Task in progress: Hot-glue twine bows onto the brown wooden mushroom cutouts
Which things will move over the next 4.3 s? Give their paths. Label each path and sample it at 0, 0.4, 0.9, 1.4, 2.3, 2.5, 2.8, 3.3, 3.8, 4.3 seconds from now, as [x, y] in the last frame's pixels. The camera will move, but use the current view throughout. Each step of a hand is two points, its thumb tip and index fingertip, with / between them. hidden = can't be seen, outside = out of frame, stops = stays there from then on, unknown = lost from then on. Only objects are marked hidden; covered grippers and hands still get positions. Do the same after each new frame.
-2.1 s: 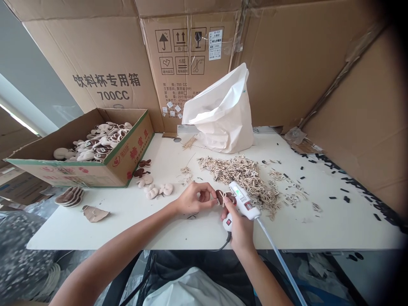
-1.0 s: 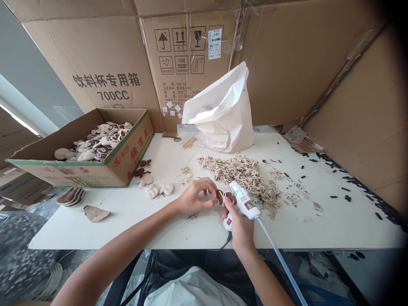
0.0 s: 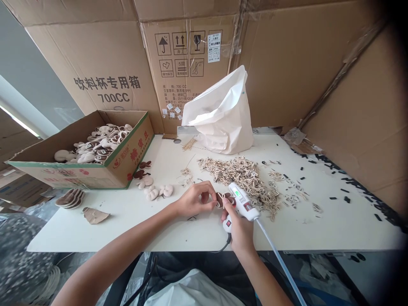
left hand: [216, 203]/[216, 202] [216, 204]/[216, 202] [216, 205]/[216, 203] [215, 205]/[215, 203] [215, 203]/[215, 202] [216, 203]/[214, 200] [215, 199]/[212, 201] [220, 206]/[214, 209] [219, 208]/[209, 209] [219, 208]/[212, 215]

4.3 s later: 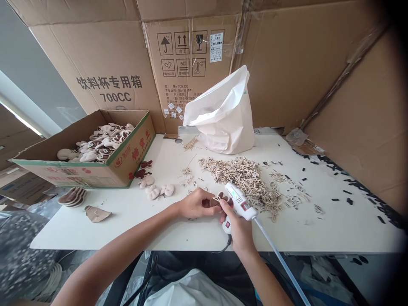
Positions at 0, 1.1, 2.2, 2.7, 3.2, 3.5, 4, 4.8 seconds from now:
left hand: [220, 208]/[213, 215] [220, 208]/[216, 209] [218, 192]/[217, 205] [217, 190]/[208, 203] [217, 190]/[207, 204] [217, 190]/[207, 205] [216, 189]/[210, 205] [214, 187]/[208, 206]

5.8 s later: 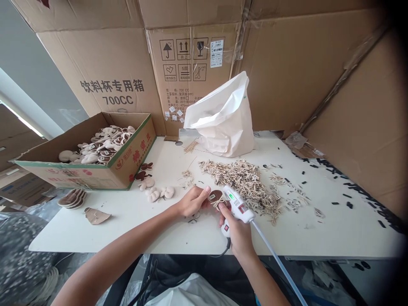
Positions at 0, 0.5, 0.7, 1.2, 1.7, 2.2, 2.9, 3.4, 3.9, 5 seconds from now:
left hand: [210, 185]/[208, 209] [217, 193]/[210, 211] [216, 193]/[211, 212] [216, 192]/[211, 208] [218, 193]/[212, 208] [210, 186]/[210, 211] [218, 192]/[214, 210] [218, 193]/[215, 210] [218, 194]/[215, 211] [214, 193]/[209, 209]

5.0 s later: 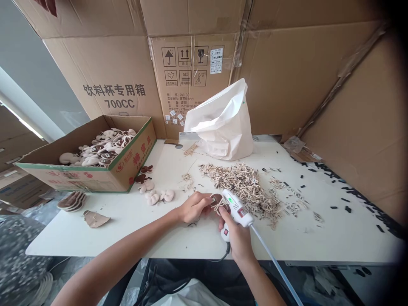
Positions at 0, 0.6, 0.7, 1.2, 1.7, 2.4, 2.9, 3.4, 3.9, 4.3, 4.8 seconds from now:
brown cutout with twine bow: [217, 202] [219, 203] [218, 202] [218, 202] [218, 202] [217, 202] [218, 202] [218, 205] [218, 206] [218, 208] [219, 215]
left hand: [214, 196]/[209, 213] [217, 197]/[210, 212] [217, 198]/[210, 213] [216, 196]/[212, 207] [216, 196]/[210, 208] [216, 197]/[211, 206] [214, 196]/[218, 193] [213, 198]/[215, 198] [219, 205]/[214, 199] [219, 206]/[215, 200] [221, 207]/[217, 204]

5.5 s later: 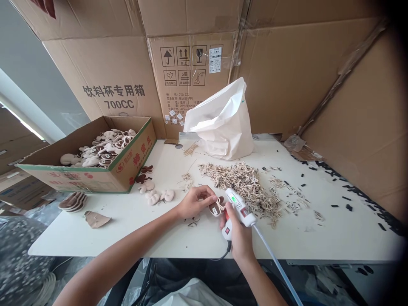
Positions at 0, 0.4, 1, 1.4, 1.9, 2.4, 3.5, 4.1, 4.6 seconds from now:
left hand: [217, 197]/[214, 200] [216, 193]/[213, 196] [217, 198]/[214, 195] [217, 198]/[214, 195] [218, 202]/[215, 196] [218, 203]/[215, 206] stops
right hand: [227, 201]/[224, 208] [219, 204]/[222, 207] stops

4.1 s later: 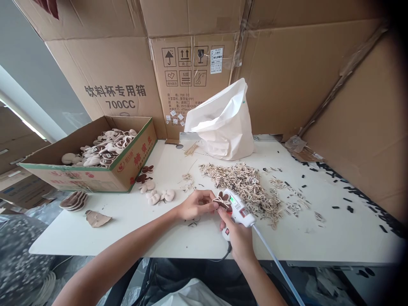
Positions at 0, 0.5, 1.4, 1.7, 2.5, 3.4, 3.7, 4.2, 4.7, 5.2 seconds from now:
brown cutout with twine bow: [222, 201] [221, 202] [218, 197] [217, 195] [218, 197] [216, 199] [212, 192] [199, 172] [130, 134] hidden
left hand: [219, 205]/[215, 208] [218, 204]/[215, 208] [216, 197]/[211, 202] [214, 196]/[210, 201] [216, 198]/[211, 203] [219, 205]/[210, 206] [215, 197]/[212, 200] [203, 177]/[203, 180] [141, 128]/[144, 140] [178, 166]/[173, 172]

